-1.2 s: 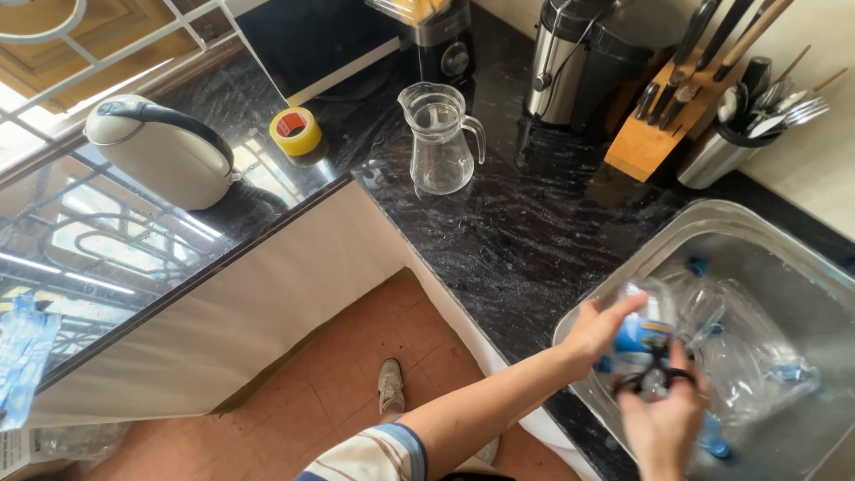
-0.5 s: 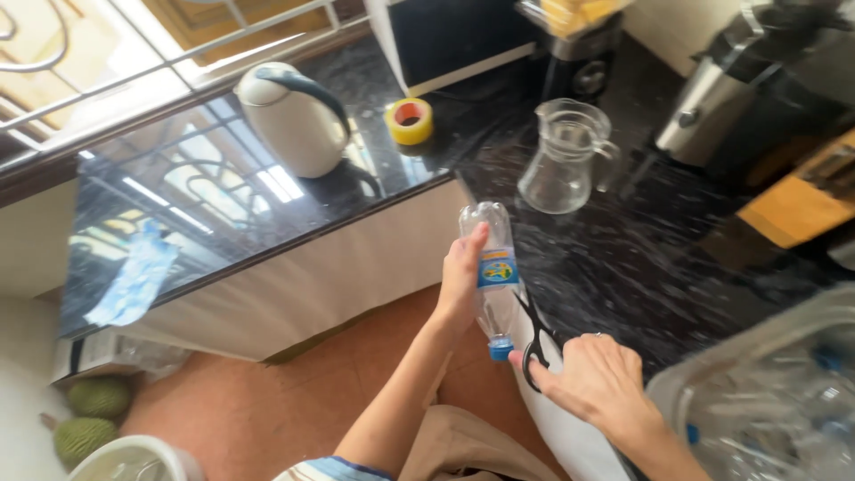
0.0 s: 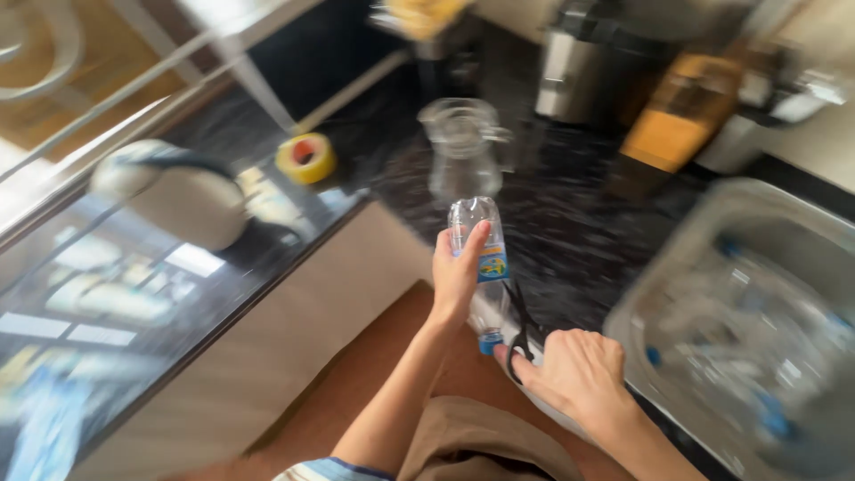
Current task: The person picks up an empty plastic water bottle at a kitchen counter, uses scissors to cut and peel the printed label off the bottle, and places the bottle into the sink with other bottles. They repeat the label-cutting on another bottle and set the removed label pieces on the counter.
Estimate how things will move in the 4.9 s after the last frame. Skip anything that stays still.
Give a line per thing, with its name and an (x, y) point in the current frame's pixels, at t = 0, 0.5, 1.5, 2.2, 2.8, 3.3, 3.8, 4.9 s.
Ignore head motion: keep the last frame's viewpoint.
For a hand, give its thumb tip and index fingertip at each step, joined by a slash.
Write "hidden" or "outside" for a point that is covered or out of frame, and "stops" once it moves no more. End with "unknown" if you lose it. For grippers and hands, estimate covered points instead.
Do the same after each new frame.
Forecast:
clear plastic bottle with blue cap: (482, 270) (616, 293) (759, 354) (782, 323) (787, 323) (780, 331) (785, 359) hidden
black scissors: (520, 331) (600, 357) (707, 388) (804, 379) (769, 372) (775, 392) (813, 425) (730, 332)
blue printed bottle label: (490, 263) (617, 295) (733, 354) (747, 325) (747, 327) (709, 308) (680, 315) (173, 355)
left hand: (484, 226)/(476, 231) (625, 259)/(599, 253) (755, 317)/(697, 295) (745, 281)/(715, 260) (755, 338)/(763, 309) (676, 253)/(673, 253) (671, 253)/(673, 262) (161, 357)/(179, 355)
right hand: (502, 354)/(562, 370) (572, 354)/(617, 406) (673, 392)/(711, 460) (749, 352)/(752, 337) (704, 350)/(753, 328) (728, 377)/(740, 334) (784, 401)/(724, 362) (706, 350)/(724, 354)

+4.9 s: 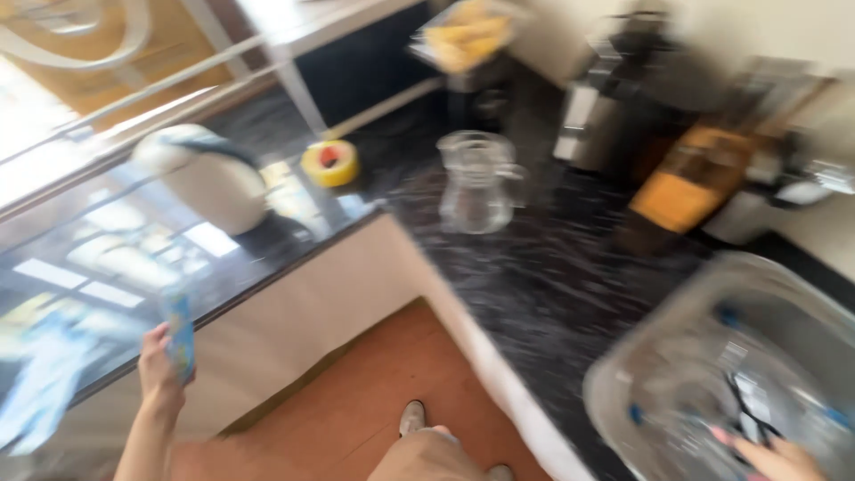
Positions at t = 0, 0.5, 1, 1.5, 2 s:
black scissors: (751, 417) (616, 346) (508, 288) (453, 329) (516, 380)
blue printed bottle label: (179, 334) (25, 352) (32, 365) (32, 365) hidden
left hand: (166, 332)/(183, 333) (53, 349)/(42, 369) (34, 366)/(23, 381) outside (194, 245)/(187, 233)

